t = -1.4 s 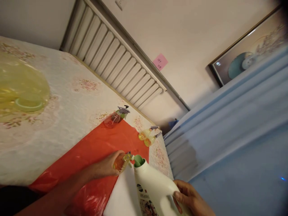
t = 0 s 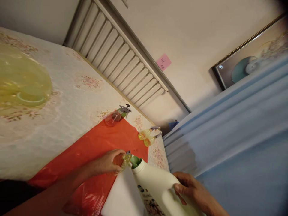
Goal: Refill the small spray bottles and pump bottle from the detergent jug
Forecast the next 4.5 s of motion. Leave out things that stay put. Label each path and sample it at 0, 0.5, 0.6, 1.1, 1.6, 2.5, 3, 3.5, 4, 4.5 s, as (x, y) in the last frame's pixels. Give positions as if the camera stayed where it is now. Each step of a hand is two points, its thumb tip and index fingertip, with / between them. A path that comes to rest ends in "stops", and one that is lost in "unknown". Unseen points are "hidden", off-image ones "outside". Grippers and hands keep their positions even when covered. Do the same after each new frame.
right hand: (173, 185)/(173, 191) (173, 183)/(174, 188) (173, 183)/(173, 187) (173, 183)/(173, 187) stops

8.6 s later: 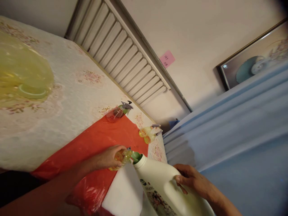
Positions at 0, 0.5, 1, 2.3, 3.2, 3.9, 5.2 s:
white detergent jug: (164, 185) (164, 186) (164, 186) (164, 186) (164, 186) (164, 186) (147, 137)
right hand: (174, 178)/(173, 182) (174, 177)/(173, 182) (173, 177)/(173, 182) (174, 177)/(172, 181) (174, 177)/(172, 180) (174, 177)/(173, 181) (158, 143)/(158, 137)

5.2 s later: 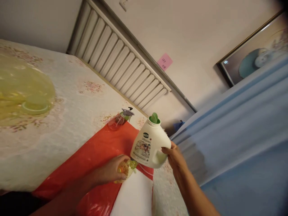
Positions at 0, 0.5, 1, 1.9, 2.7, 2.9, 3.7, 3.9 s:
white detergent jug: (150, 144) (124, 135) (120, 138) (116, 142) stops
small yellow spray bottle: (126, 169) (128, 172) (129, 177) (121, 181) (117, 178) (117, 178) (122, 179) (122, 179)
right hand: (163, 150)/(162, 143) (137, 141)/(138, 136) (134, 146)/(135, 138) (145, 174)/(144, 174) (138, 194)/(135, 192) unknown

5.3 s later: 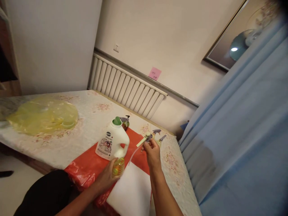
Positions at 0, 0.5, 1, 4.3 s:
grey trigger spray head with tube: (148, 139) (135, 147) (122, 158) (124, 156)
right hand: (145, 142)/(144, 142) (132, 150)/(132, 148) (122, 163)/(121, 159) (120, 162)/(118, 158)

